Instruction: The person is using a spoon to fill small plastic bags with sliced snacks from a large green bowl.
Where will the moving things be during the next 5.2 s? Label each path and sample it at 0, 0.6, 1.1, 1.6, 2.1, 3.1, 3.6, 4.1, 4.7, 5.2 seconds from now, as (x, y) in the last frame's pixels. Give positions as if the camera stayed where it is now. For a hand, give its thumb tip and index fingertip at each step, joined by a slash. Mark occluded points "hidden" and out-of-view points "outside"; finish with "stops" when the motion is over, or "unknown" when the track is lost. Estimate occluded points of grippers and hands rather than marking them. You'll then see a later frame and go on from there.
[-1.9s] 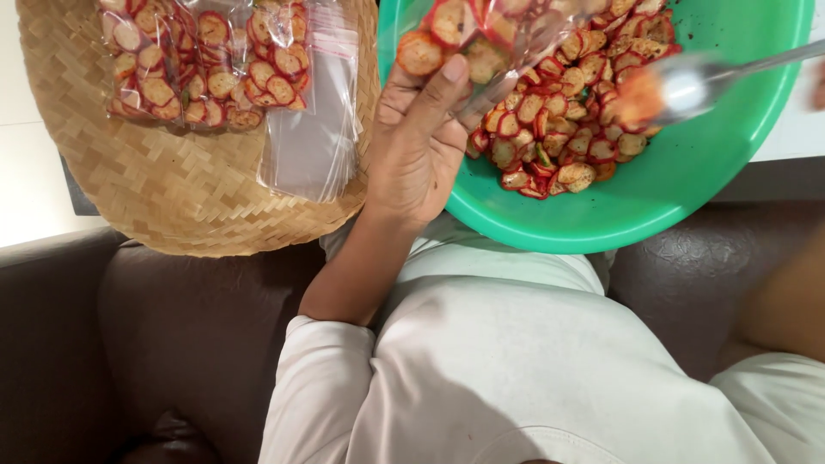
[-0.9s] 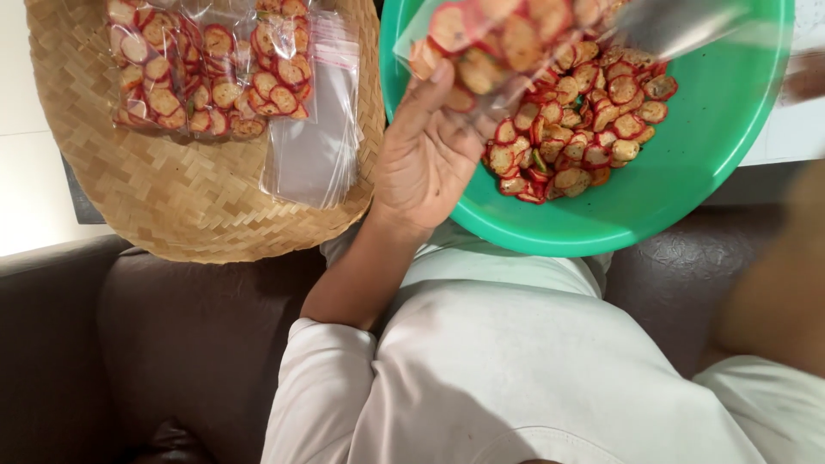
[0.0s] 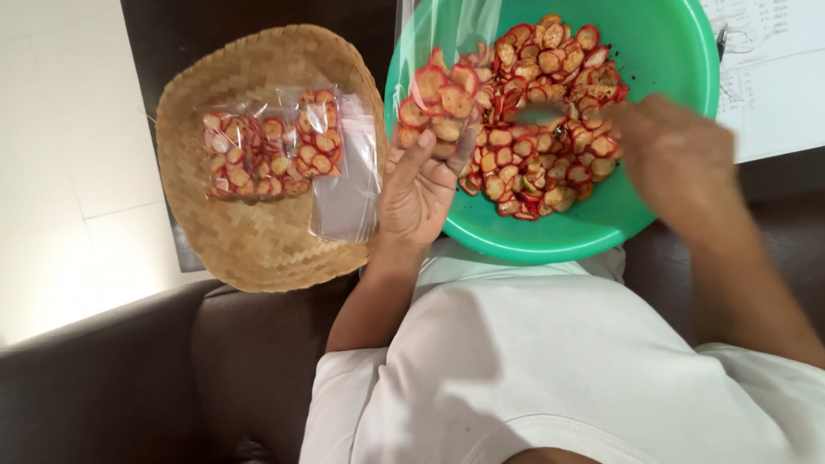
clear plastic bag of snack slices: (441, 77) (447, 71) (442, 77) (432, 77) (438, 82) (462, 86) (492, 80) (462, 81) (458, 87) (462, 91)
metal spoon: (574, 113) (552, 91) (580, 65) (529, 38) (573, 108) (634, 81) (629, 66) (624, 45) (617, 89) (605, 107)
left hand: (431, 134)/(438, 103) (436, 130)/(422, 99) (431, 127)/(426, 94) (428, 120)/(420, 91) (430, 116)/(414, 89) (448, 118)/(431, 85) (463, 120)/(451, 85) (452, 121)/(432, 78) (440, 118)/(433, 80) (444, 122)/(435, 85)
right hand: (636, 124)/(610, 108) (594, 118)/(581, 103) (630, 86)/(616, 74) (592, 56)/(572, 42) (640, 99)/(609, 100) (708, 64)/(693, 58) unknown

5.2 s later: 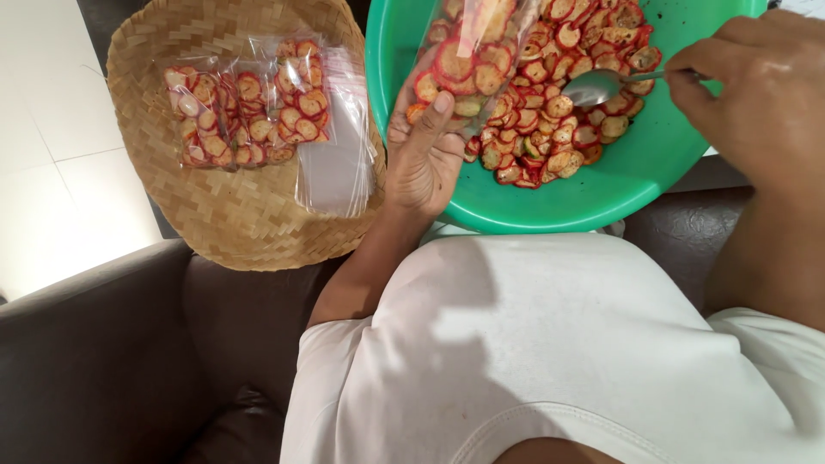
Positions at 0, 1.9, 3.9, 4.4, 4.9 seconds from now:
clear plastic bag of snack slices: (469, 59) (478, 54) (466, 61) (513, 81) (434, 79)
metal spoon: (632, 79) (666, 9) hidden hidden (591, 57)
left hand: (446, 98)/(437, 49) (432, 103)/(443, 49) (422, 117)/(422, 76) (458, 125)/(464, 87) (428, 131)/(416, 109)
right hand: (683, 52)/(671, 68) (717, 35)/(697, 26) unknown

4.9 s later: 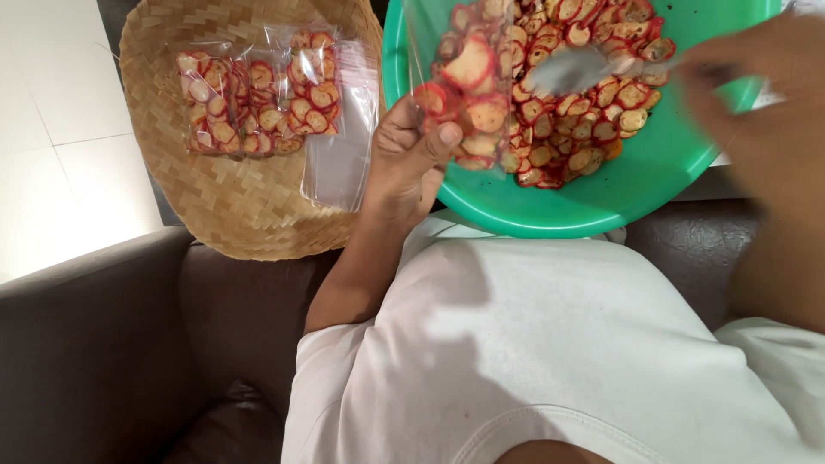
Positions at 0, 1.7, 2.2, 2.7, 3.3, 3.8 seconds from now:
clear plastic bag of snack slices: (464, 80) (506, 74) (526, 87) (481, 79) (456, 83) (455, 84)
metal spoon: (616, 67) hidden hidden (651, 49) (700, 48) (606, 89)
left hand: (454, 131)/(443, 109) (483, 147)/(466, 86) (511, 152)/(500, 86) (470, 125)/(459, 67) (447, 120)/(430, 59) (447, 125)/(422, 68)

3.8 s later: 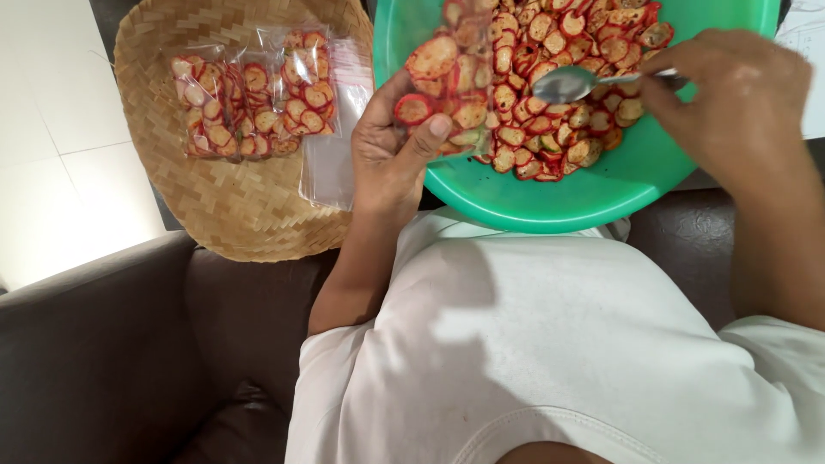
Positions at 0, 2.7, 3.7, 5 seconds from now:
clear plastic bag of snack slices: (449, 80) (480, 72) (438, 80) (480, 68)
metal spoon: (603, 80) (670, 5) (587, 59) (687, 38)
left hand: (441, 122)/(415, 65) (472, 125)/(455, 63) (434, 125)/(416, 68) (470, 122)/(450, 63)
right hand: (650, 63)/(651, 64) (750, 13)/(755, 12) (625, 52)/(627, 40) (750, 34)/(749, 23)

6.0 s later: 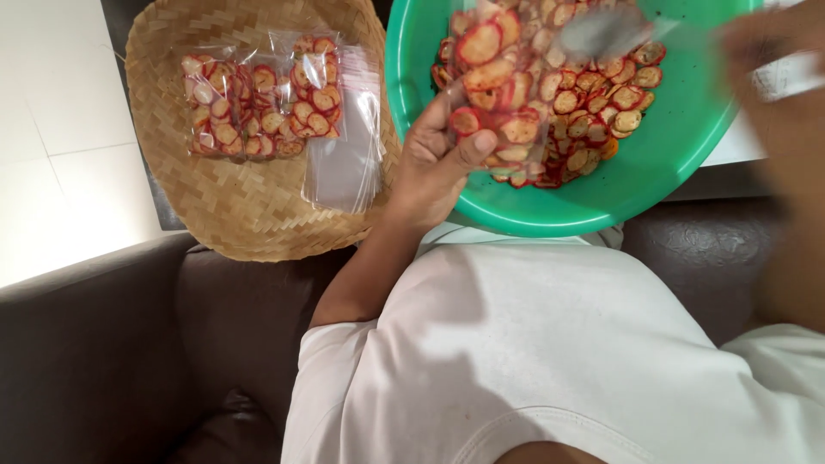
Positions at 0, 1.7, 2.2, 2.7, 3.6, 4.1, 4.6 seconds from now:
clear plastic bag of snack slices: (500, 88) (482, 72) (535, 93) (477, 82) (493, 82) (526, 89) (470, 91)
metal spoon: hidden (671, 55) (666, 52) (661, 50) hidden hidden (637, 39)
left hand: (490, 137)/(483, 77) (479, 132)/(456, 72) (518, 159)/(508, 99) (475, 133)/(451, 76) (493, 140)/(472, 83) (513, 153)/(497, 78) (456, 120)/(449, 71)

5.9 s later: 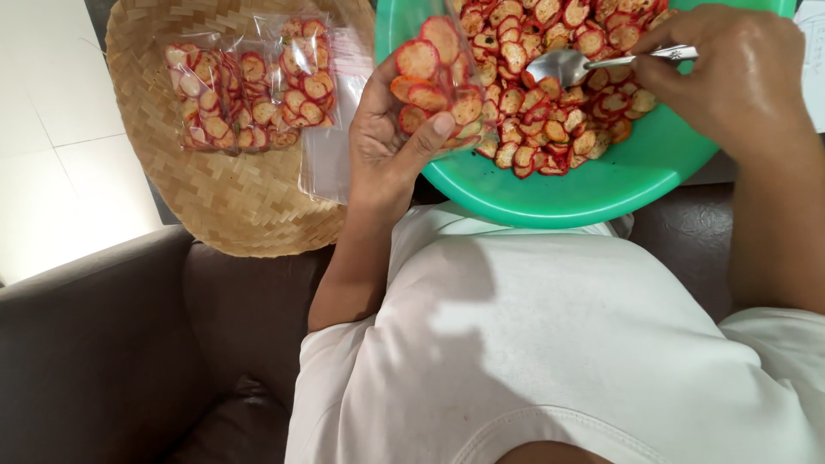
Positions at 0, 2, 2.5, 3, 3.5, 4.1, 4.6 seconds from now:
clear plastic bag of snack slices: (441, 77) (475, 65) (423, 59) (424, 69) (440, 72) (490, 76) (531, 89)
metal spoon: (603, 63) (642, 14) (636, 60) (608, 52) (579, 99) hidden hidden
left hand: (446, 119)/(415, 54) (477, 123)/(457, 49) (431, 106)/(397, 33) (431, 111)/(404, 45) (443, 119)/(417, 53) (496, 133)/(485, 63) (517, 150)/(518, 86)
right hand: (651, 60)/(642, 45) (699, 40)/(677, 43) (690, 59)/(681, 63) (656, 51)/(654, 52) (619, 89)/(611, 83) unknown

